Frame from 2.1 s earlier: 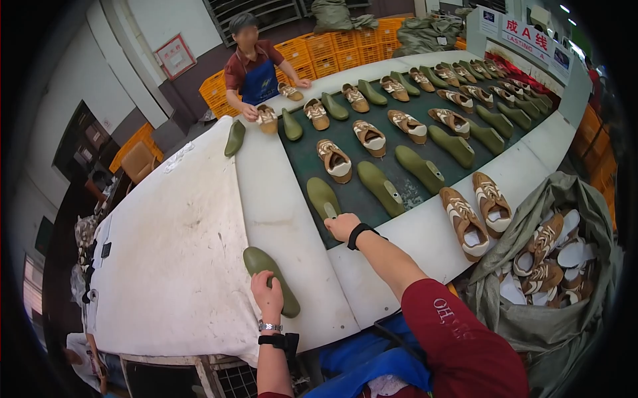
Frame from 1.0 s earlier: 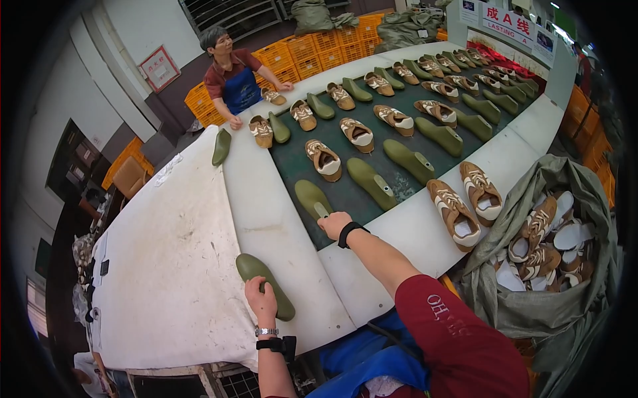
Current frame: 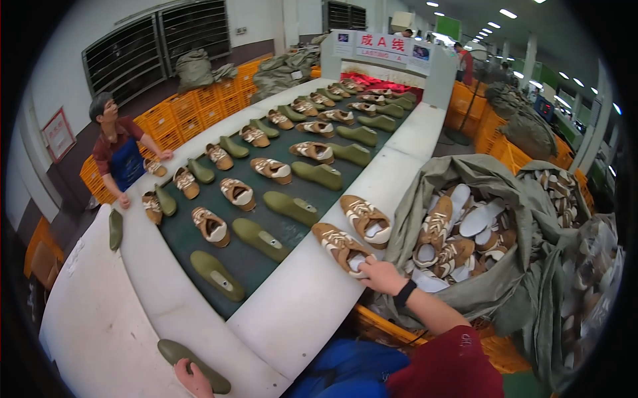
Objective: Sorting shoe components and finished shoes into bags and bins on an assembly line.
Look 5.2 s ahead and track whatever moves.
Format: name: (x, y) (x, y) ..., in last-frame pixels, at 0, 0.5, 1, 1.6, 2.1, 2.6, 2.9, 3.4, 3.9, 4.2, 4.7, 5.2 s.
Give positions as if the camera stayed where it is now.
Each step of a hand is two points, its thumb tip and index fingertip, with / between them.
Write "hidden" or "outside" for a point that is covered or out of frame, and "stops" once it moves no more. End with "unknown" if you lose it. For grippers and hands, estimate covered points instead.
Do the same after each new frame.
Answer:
green shoe last: (194, 365) (178, 347) (178, 355) (194, 366) (195, 360) (187, 360) (193, 365) (193, 364) (195, 366) (196, 364) stops
brown sneaker upper with white stripes: (344, 249) (334, 264) (342, 244) (330, 239) (326, 244) (293, 282) (288, 257) (296, 285) (299, 288) (302, 287) (296, 290) (256, 298)
left hand: (192, 368)/(188, 363) (191, 366)/(186, 362) (190, 370)/(186, 366) (191, 368)/(188, 363) (206, 357)/(200, 355) (200, 353)/(194, 351) (204, 359)/(198, 356) (191, 364)/(186, 360) (188, 364)/(183, 359) (189, 364)/(184, 359) (199, 365)/(193, 361) (201, 363)/(195, 359)
right hand: (361, 282)/(361, 270) (343, 296)/(345, 281) (341, 289)/(345, 284) (341, 284)/(346, 278) (346, 279)/(345, 271) (319, 297)/(320, 283) (331, 289)/(331, 280) (325, 298)/(317, 284) (326, 315)/(330, 299) (327, 317)/(330, 300) (328, 316)/(333, 300) (270, 310)/(279, 295)

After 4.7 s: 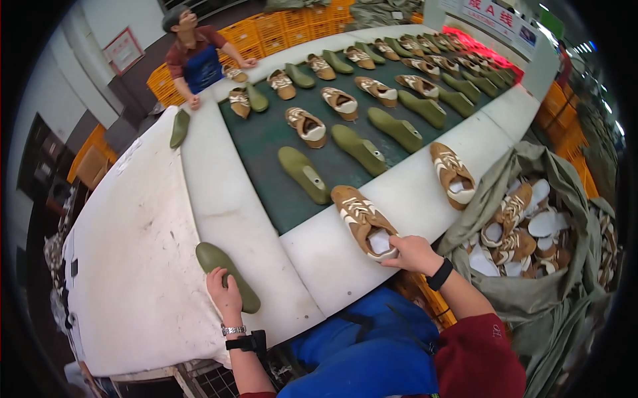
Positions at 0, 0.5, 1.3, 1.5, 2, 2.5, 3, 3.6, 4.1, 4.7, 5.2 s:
green shoe last: (303, 174) (303, 174) (305, 170) (313, 162) stops
green shoe last: (227, 276) (225, 272) (219, 273) (222, 274) (224, 275) (222, 275) (220, 274) (219, 275) (217, 275) (255, 193) (261, 180)
brown sneaker upper with white stripes: (366, 224) (337, 218) (264, 125) stops
brown sneaker upper with white stripes: (453, 175) (453, 175) (453, 175) (453, 175) (444, 175) (336, 144) (287, 180) (306, 184) (348, 233) (365, 224) (366, 225)
left hand: (229, 278)/(225, 272) (233, 276)/(228, 271) (233, 280)/(228, 274) (231, 279)/(226, 272) (227, 277)/(223, 272) (228, 280)/(223, 273) (227, 279)/(221, 273) (226, 278)/(221, 272) (227, 281)/(215, 271) (265, 206)/(260, 188) (273, 195)/(266, 180)
right hand: (385, 264)/(396, 248) (336, 236)/(351, 223) (296, 171)/(290, 164) (372, 169)/(369, 165) (445, 206)/(451, 190) (341, 158)/(343, 144) (296, 186)/(293, 170) (334, 210)/(336, 192) (374, 275)/(376, 261) (378, 274)/(383, 264) (379, 279)/(383, 269)

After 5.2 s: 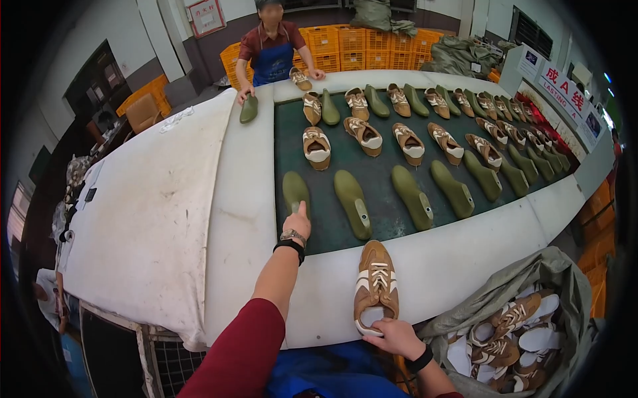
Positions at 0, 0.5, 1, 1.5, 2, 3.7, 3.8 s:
brown sneaker upper with white stripes: (376, 289) (369, 288) (369, 286) (366, 283) (364, 281) stops
left hand: (303, 219)/(302, 202) (296, 226)/(293, 205) outside outside outside outside outside
right hand: (365, 339)/(374, 331) (358, 334)/(367, 326) (353, 330)/(360, 319) (349, 326)/(357, 315) (347, 327)/(355, 316) stops

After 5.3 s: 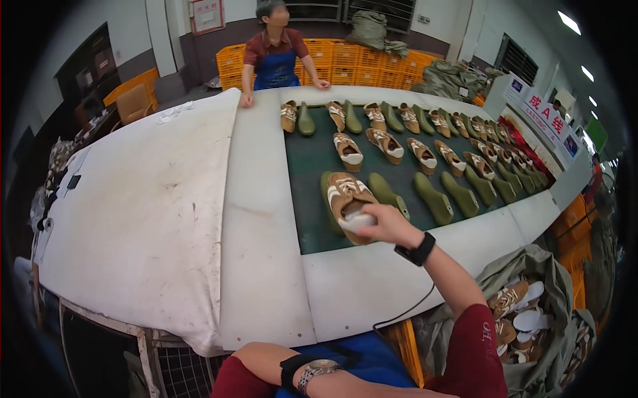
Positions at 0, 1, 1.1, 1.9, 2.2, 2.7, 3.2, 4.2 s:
brown sneaker upper with white stripes: (352, 206) (304, 158) stops
right hand: (358, 235)/(359, 220) (361, 247)/(358, 241) (363, 251)/(359, 245) (380, 308)/(375, 302) (373, 291)/(366, 284) (380, 263)/(365, 246) (329, 263)/(322, 258) outside

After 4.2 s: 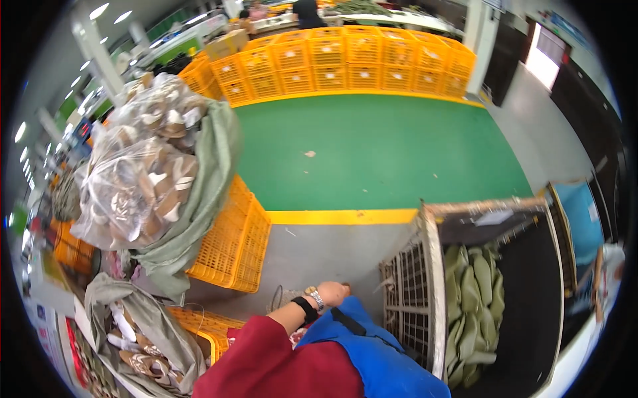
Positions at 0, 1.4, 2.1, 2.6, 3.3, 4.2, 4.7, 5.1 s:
gray-green woven sack of shoe uppers: (142, 336) (142, 336) (143, 345) (107, 349) (156, 297) (291, 168) (290, 114) (275, 76)
left hand: (341, 296)/(344, 291) (212, 382)/outside (208, 387)/(208, 386) outside (265, 353)/(249, 355) (369, 201)/(363, 232) (301, 117)/(294, 123) (258, 83)/(254, 84)
right hand: (419, 365)/(416, 357) (176, 349)/(169, 356) (105, 286)/(102, 283) (48, 272)/(46, 281) (59, 219)/(52, 215) (274, 102)/(261, 113) (299, 77)/(292, 84) (305, 52)/(300, 55)

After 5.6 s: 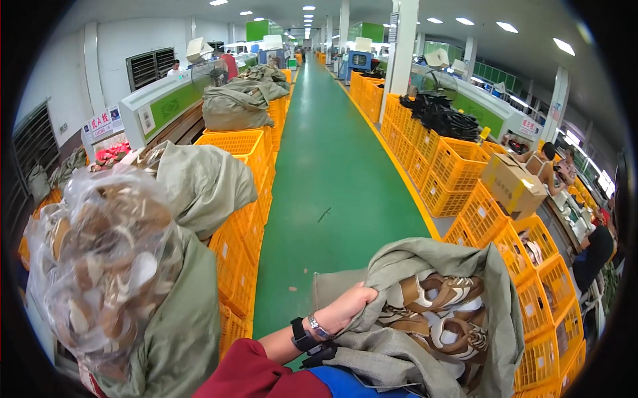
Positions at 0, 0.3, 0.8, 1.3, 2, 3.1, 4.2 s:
gray-green woven sack of shoe uppers: (429, 318) (400, 229) (350, 160) (306, 116) (223, 131) (223, 140) (223, 140)
left hand: (375, 299)/(390, 287) (351, 211)/(360, 202) (316, 148)/(318, 141) (284, 87)/(287, 84) (178, 109)/(177, 111) (389, 234)/(391, 236) (415, 352)/(413, 358)
right hand: (494, 319)/(486, 310) (464, 226)/(456, 223) (393, 147)/(388, 149) (352, 119)/(348, 119) (263, 131)/(254, 133) (290, 178)/(292, 180) (292, 341)/(293, 342)

